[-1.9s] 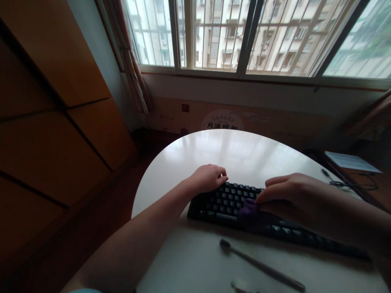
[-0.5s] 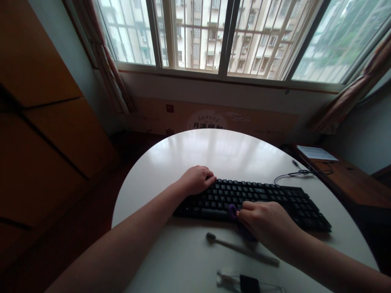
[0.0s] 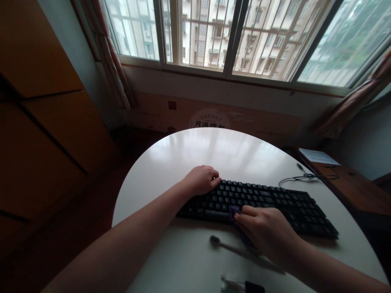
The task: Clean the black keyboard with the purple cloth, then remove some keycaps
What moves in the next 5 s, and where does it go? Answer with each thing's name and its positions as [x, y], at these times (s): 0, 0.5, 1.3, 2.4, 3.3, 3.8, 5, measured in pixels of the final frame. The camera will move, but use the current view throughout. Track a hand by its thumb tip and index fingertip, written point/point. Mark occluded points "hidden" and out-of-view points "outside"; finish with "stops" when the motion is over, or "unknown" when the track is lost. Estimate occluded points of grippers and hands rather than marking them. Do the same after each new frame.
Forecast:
purple cloth: [239, 223] [220, 218] [287, 205] [263, 209] [267, 207] [275, 211] [267, 209]
left hand: [220, 179]/[217, 182] [220, 179]/[217, 182] [219, 178]/[219, 179] [254, 186]/[244, 184] [255, 193]/[249, 173] [255, 183]/[256, 190] [251, 191]/[255, 190]
right hand: [238, 220]/[242, 230] [225, 220]/[228, 225] [299, 180]/[298, 180] [268, 208]/[261, 192] [276, 206]/[267, 193] [282, 205]/[278, 195] [284, 208]/[282, 199]

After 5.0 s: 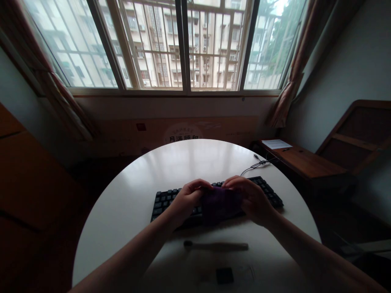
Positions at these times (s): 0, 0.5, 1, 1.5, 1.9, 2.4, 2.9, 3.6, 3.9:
purple cloth: [220, 203] [219, 201] [218, 194] [218, 195] [215, 196] [224, 196] [242, 219] [233, 223] [232, 225]
left hand: [208, 192]/[211, 190] [206, 189]/[208, 185] [202, 185]/[201, 179] [201, 182]/[204, 184] [198, 183]/[203, 185] [203, 187]/[209, 188] [208, 194]/[215, 190] [203, 197]/[205, 186] [204, 197]/[203, 185]
right hand: [230, 198]/[227, 191] [227, 189]/[229, 187] [231, 188]/[231, 184] [237, 189]/[238, 185] [238, 189]/[240, 190] [241, 184]/[242, 182] [249, 211]/[258, 200] [225, 205]/[221, 204] [222, 217]/[221, 216]

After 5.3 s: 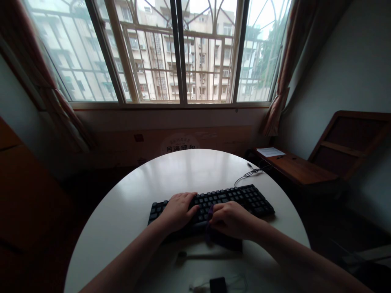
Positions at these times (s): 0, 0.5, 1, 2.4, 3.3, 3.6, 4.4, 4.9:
purple cloth: [221, 234] [220, 234] [222, 232] [223, 233] [231, 226] [232, 229] [227, 232] [229, 231]
right hand: [215, 225]/[212, 228] [214, 226]/[213, 228] [216, 226]/[214, 228] [218, 226]/[215, 228] [230, 217]/[228, 218] [228, 219]/[225, 220] [222, 221]/[222, 224] [225, 223]/[223, 224]

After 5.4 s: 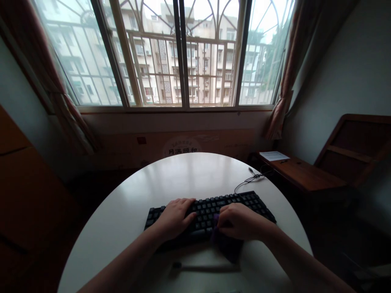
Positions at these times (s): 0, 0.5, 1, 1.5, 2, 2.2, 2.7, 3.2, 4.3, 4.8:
purple cloth: [225, 242] [236, 240] [233, 242] stops
right hand: [223, 231]/[220, 232] [236, 227]/[231, 230] [227, 229]/[224, 232] [231, 230]/[227, 230] [229, 227]/[225, 225] [229, 228]/[223, 227] [232, 227]/[228, 228] [229, 230]/[226, 230] [229, 226]/[226, 228] [230, 226]/[222, 226]

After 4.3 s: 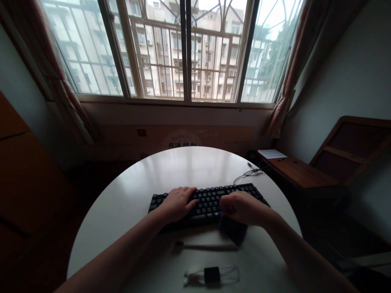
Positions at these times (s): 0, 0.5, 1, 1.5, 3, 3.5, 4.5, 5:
purple cloth: [232, 226] [232, 227] [232, 225] [231, 225] [240, 225] [238, 225] [246, 221] [243, 221]
right hand: [228, 212]/[225, 214] [229, 212]/[221, 212] [228, 212]/[215, 204] [227, 213]/[215, 206] [237, 212]/[224, 203] [236, 212]/[217, 196] [252, 211]/[244, 209] [246, 211]/[244, 213]

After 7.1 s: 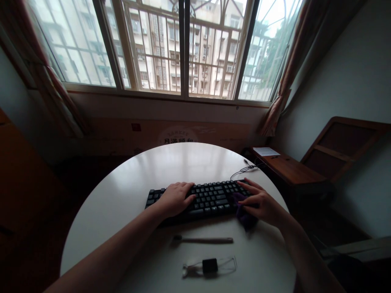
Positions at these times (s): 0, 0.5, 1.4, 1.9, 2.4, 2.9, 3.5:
purple cloth: [244, 212] [244, 213] [248, 211] [248, 213] [248, 213] [248, 213] [257, 192]
right hand: [243, 207]/[237, 205] [242, 207]/[236, 207] [246, 203]/[245, 205] [243, 201]/[239, 201] [243, 203]/[242, 204] [242, 199]/[240, 199] [262, 182]/[260, 180]

